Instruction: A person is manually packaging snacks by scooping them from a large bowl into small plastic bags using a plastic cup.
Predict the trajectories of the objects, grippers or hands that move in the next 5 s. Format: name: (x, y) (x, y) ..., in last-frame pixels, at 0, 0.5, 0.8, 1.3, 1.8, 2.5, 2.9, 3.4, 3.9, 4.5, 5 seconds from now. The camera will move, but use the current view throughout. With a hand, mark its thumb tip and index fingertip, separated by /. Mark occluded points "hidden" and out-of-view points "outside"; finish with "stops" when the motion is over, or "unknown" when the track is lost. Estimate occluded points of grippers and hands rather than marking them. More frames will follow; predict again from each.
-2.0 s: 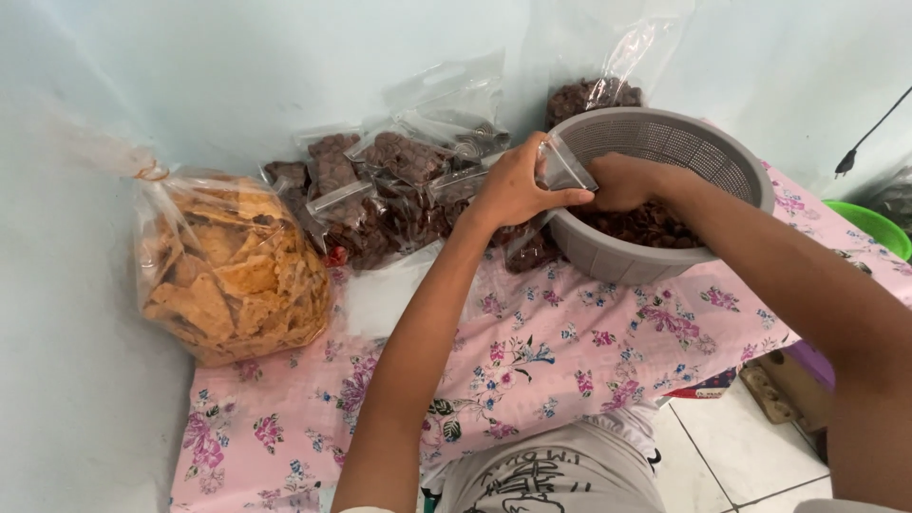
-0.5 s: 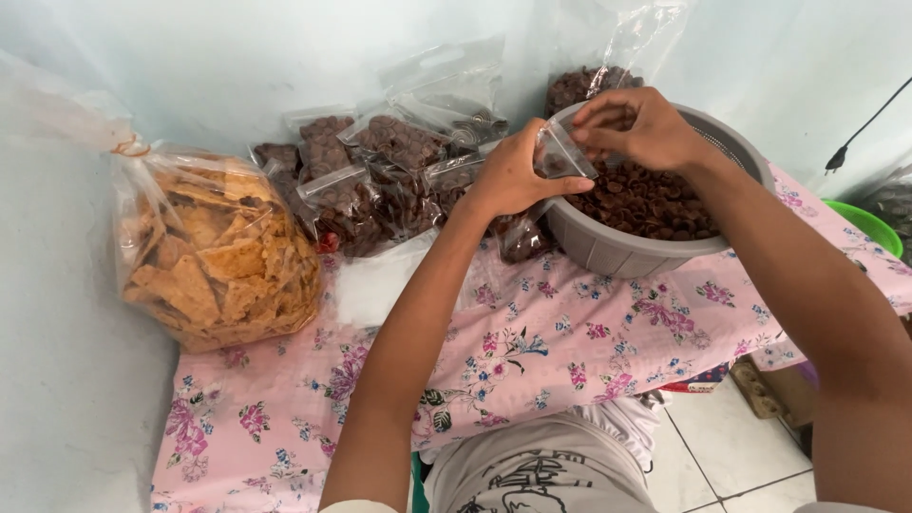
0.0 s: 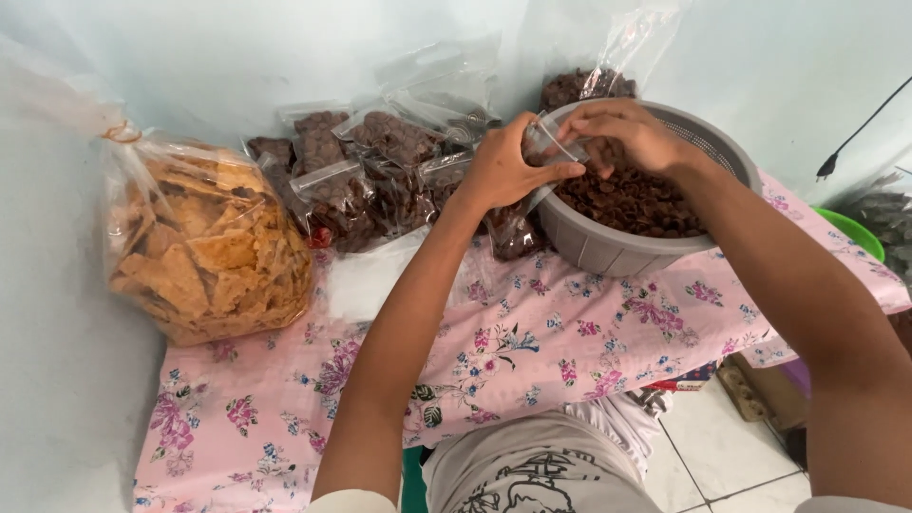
small clear zip bag: (544, 144) (552, 140) (558, 134) (552, 124) (555, 148) (560, 150) stops
left hand: (579, 172)/(551, 142) (575, 172)/(556, 97) (591, 192)/(568, 72) (566, 164)/(549, 84) (558, 186)/(545, 117) (582, 183)/(552, 136) (586, 177)/(566, 128) (574, 171)/(568, 119) (574, 174)/(559, 132) stops
right hand: (578, 126)/(557, 139) (573, 132)/(559, 139) (552, 147)/(563, 176) (552, 115)/(530, 134) (584, 161)/(566, 157) (595, 195)/(583, 180) (591, 172)/(582, 170) (589, 117)/(588, 113) (584, 136)/(590, 131) (580, 133)/(577, 129) (579, 145)/(572, 139)

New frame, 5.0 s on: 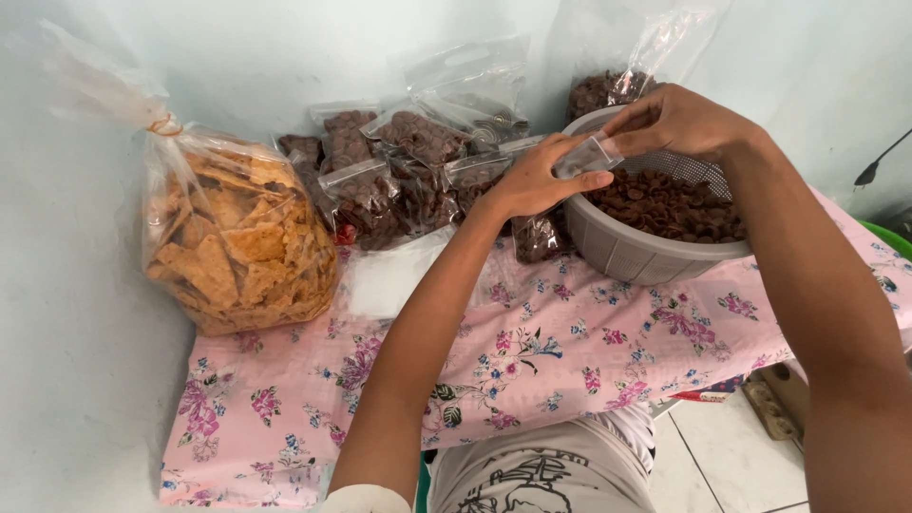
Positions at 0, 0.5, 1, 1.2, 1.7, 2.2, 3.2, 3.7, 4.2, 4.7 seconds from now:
small clear zip bag: (587, 157) (588, 157) (586, 157) (588, 157) (588, 156) (588, 155) (584, 141) (573, 120) (559, 108) (576, 137)
left hand: (605, 178)/(592, 138) (606, 180)/(592, 141) (606, 181)/(589, 137) (607, 178)/(591, 138) (608, 180)/(589, 137) (605, 180)/(590, 139) (604, 160)/(598, 132) (588, 151)/(589, 91) (576, 132)/(566, 77) (596, 158)/(574, 100)
right hand: (608, 148)/(600, 142) (600, 148)/(600, 150) (626, 137)/(603, 149) (614, 151)/(600, 149) (615, 143)/(599, 147) (608, 134)/(606, 145) (587, 206)/(583, 182) (573, 205)/(581, 192) (587, 191)/(581, 190) (590, 198)/(590, 190)

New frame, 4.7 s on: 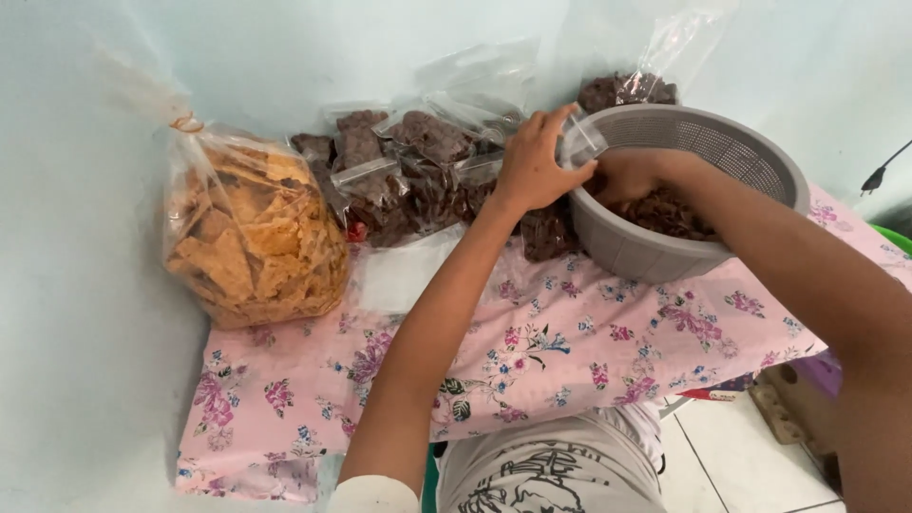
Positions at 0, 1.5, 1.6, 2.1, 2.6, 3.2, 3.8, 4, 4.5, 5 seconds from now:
left hand: (596, 161)/(575, 105) (605, 168)/(568, 115) (605, 167)/(567, 120) (608, 169)/(567, 118) (610, 171)/(569, 117) (606, 167)/(566, 114) (609, 165)/(562, 119) stops
right hand: (591, 200)/(591, 193) (594, 197)/(592, 186) (593, 194)/(590, 185) (604, 185)/(592, 185) (592, 195)/(587, 175) (605, 189)/(612, 190) (605, 193)/(605, 195) (610, 185)/(613, 191) (607, 174)/(615, 182) (592, 129)/(597, 123)

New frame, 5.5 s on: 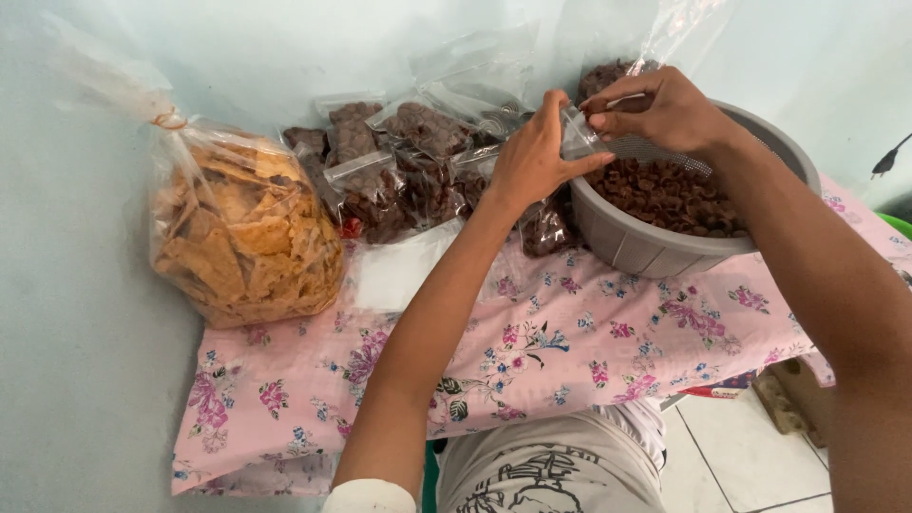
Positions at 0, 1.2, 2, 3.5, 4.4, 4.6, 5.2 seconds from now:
left hand: (611, 158)/(568, 109) (620, 160)/(581, 86) (587, 170)/(586, 77) (600, 166)/(594, 112) (614, 168)/(585, 108) (613, 168)/(590, 110) (614, 168)/(592, 110)
right hand: (594, 124)/(585, 112) (597, 130)/(581, 130) (606, 128)/(596, 117) (598, 203)/(607, 187) (615, 168)/(605, 151) (611, 162)/(602, 153) (627, 189)/(610, 166)

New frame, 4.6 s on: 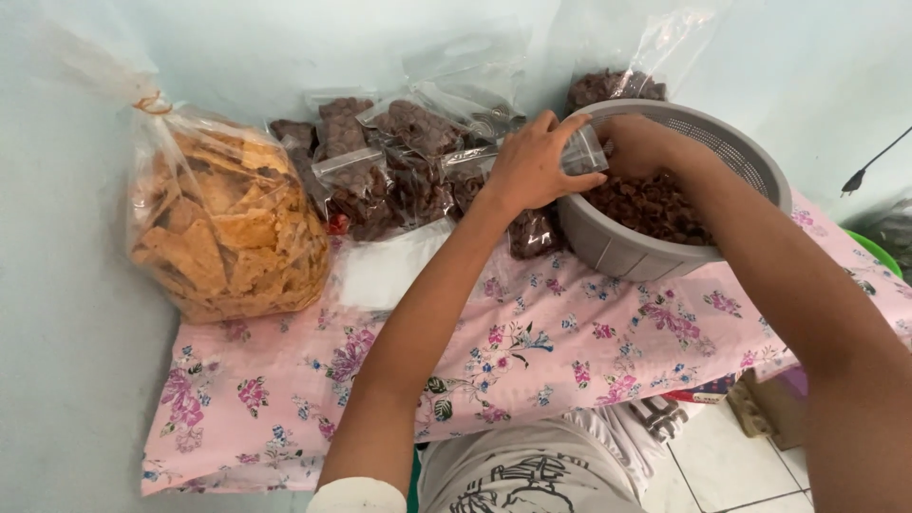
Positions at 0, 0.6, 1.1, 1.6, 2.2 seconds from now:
right hand: (601, 168)/(592, 159) (614, 196)/(598, 173) (613, 206)/(593, 185) (619, 206)/(597, 187) (610, 179)/(610, 181)

